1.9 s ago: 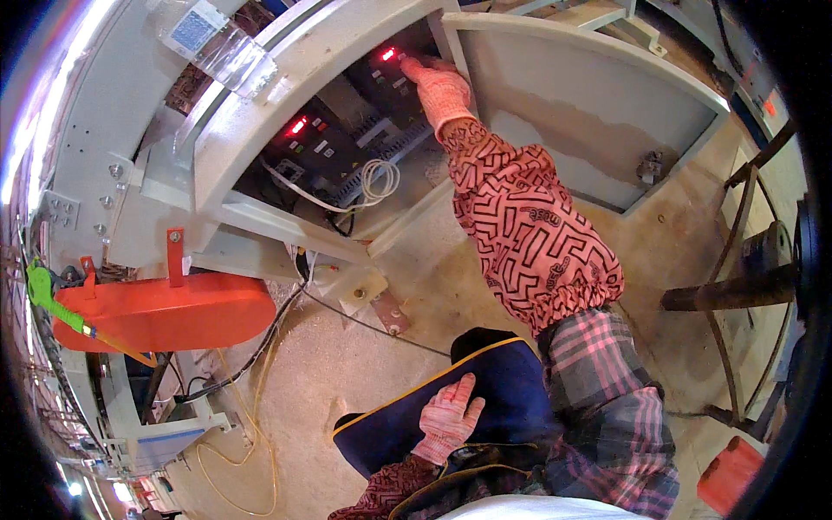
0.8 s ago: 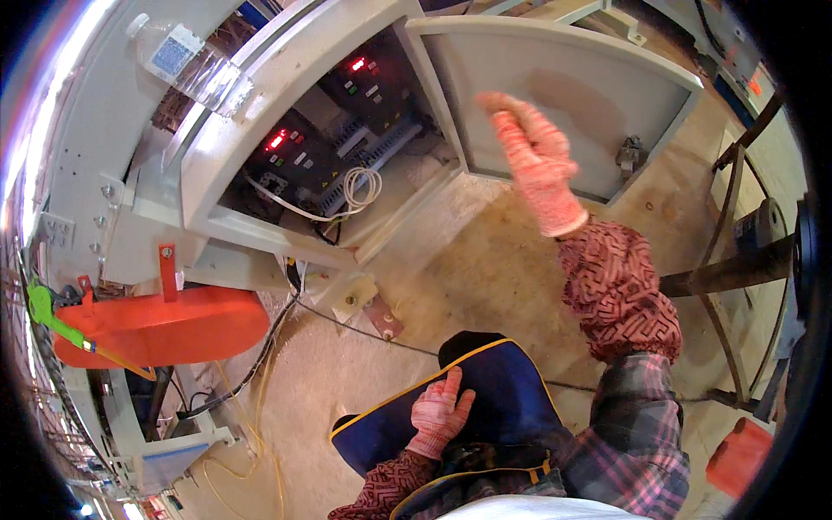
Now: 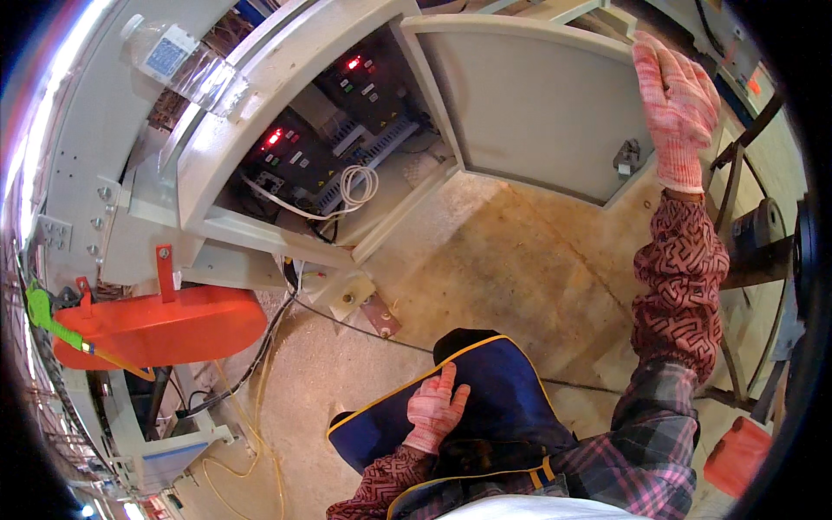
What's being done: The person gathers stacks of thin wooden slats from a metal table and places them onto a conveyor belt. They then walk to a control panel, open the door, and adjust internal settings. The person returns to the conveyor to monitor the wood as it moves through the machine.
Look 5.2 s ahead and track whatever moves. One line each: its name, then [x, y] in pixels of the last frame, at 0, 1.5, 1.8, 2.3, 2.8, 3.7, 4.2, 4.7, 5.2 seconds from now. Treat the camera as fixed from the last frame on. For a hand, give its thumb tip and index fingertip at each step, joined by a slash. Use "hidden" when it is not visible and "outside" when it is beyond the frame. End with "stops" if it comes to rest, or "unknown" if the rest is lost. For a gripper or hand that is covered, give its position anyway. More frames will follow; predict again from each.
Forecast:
grey metal control cabinet door: [543, 104] [541, 113] [538, 113] [538, 114] [539, 113] [542, 102] [541, 105] [540, 113] [553, 123]
right hand: [641, 52]/[646, 35] [655, 72]/[656, 50] [655, 72]/[655, 51] [656, 70]/[655, 50] [655, 64]/[655, 49] [666, 69]/[661, 54] [666, 69]/[661, 53] [655, 73]/[658, 60] [654, 99]/[665, 80]

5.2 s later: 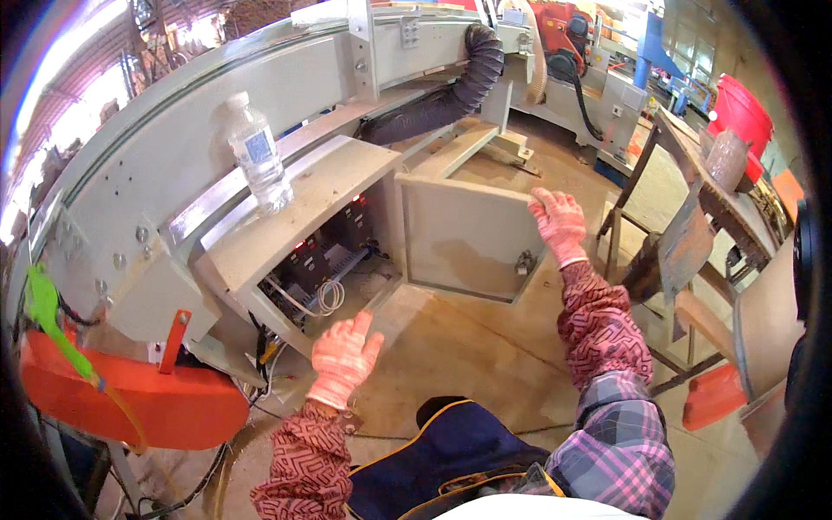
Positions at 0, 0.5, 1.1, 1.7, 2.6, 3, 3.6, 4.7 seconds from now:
grey metal control cabinet door: [469, 238] [441, 262] [404, 269] [385, 269] [385, 269] [385, 269] [385, 269] hidden
left hand: [388, 347]/[376, 325] [351, 416]/[340, 376] [192, 496]/[196, 444] outside outside/[180, 511] outside/[250, 518] [676, 298]/[644, 273] [553, 65]/[545, 69]
right hand: [533, 206]/[540, 193] [492, 282]/[509, 282] [428, 370]/[461, 361] [357, 452]/[401, 448] [364, 489]/[397, 481] [448, 483]/[457, 482] [607, 315]/[602, 324] [565, 142]/[562, 151]

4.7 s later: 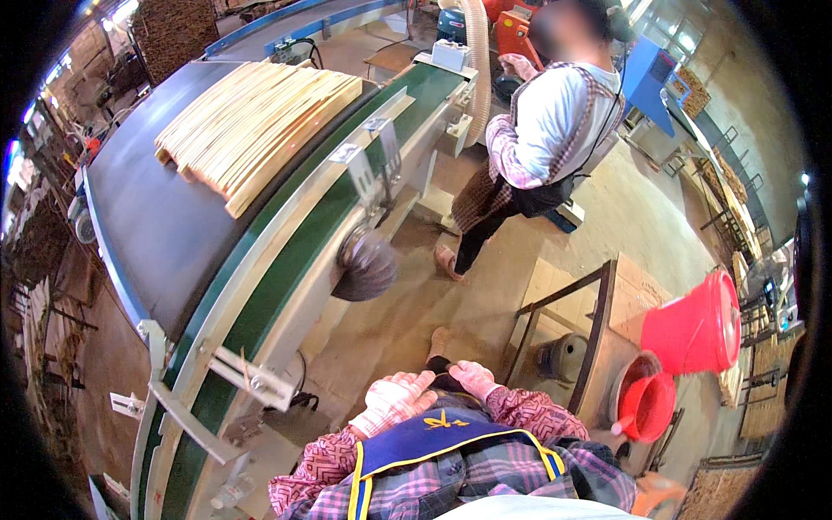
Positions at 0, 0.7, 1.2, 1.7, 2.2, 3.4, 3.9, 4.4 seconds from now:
left hand: [434, 399]/[430, 377] [487, 256]/[485, 237] [461, 224]/[453, 207] [465, 199]/[452, 184] [456, 202]/[442, 187] stops
right hand: [455, 374]/[453, 371] [492, 260]/[494, 266] [461, 234]/[462, 239] [459, 232]/[456, 236] [455, 225]/[448, 225] stops

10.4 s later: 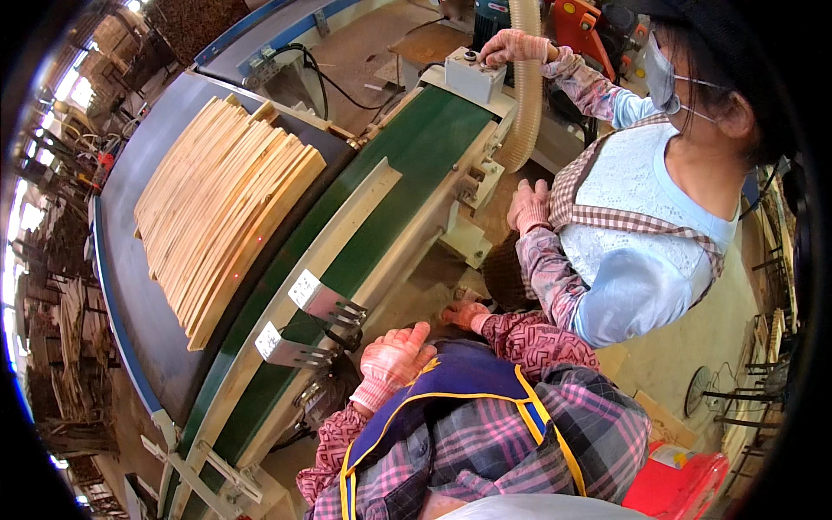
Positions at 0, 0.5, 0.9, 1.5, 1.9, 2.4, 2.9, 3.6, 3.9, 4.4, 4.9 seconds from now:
left hand: [432, 354]/[422, 330] [429, 352]/[421, 326] [427, 353]/[418, 328] [423, 353]/[414, 327] [421, 350]/[413, 326] [424, 346]/[415, 320] [423, 351]/[416, 325] [456, 383]/[447, 372] [501, 386]/[488, 376] [515, 380]/[502, 377] [523, 379]/[520, 381]
right hand: [451, 320]/[446, 318] [452, 320]/[445, 316] [448, 320]/[445, 316] [443, 316]/[441, 314] [445, 317]/[440, 312] [444, 316]/[441, 311] [441, 317]/[447, 312] [406, 215]/[388, 207] [383, 174]/[367, 168] [468, 300]/[454, 287] [457, 306]/[454, 301]

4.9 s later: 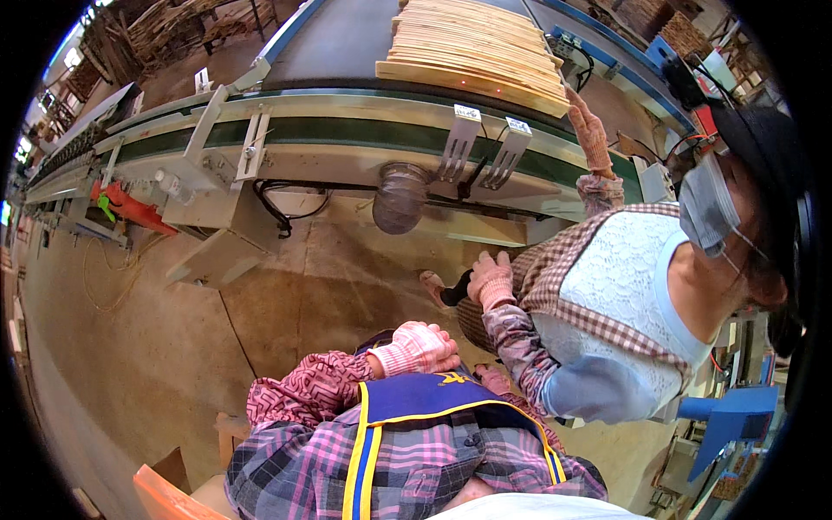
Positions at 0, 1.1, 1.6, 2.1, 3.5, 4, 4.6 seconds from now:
left hand: [449, 362]/[443, 362] [407, 387]/[399, 383] [428, 379]/[422, 381] [437, 359]/[434, 357] [506, 338]/[496, 341] [486, 346]/[480, 352] [411, 358]/[411, 362]
right hand: [476, 282]/[478, 280] [621, 299]/[619, 301] [533, 338]/[529, 335] [688, 212]/[686, 211] [666, 177]/[665, 177] [665, 160]/[668, 152] [471, 254]/[458, 249]

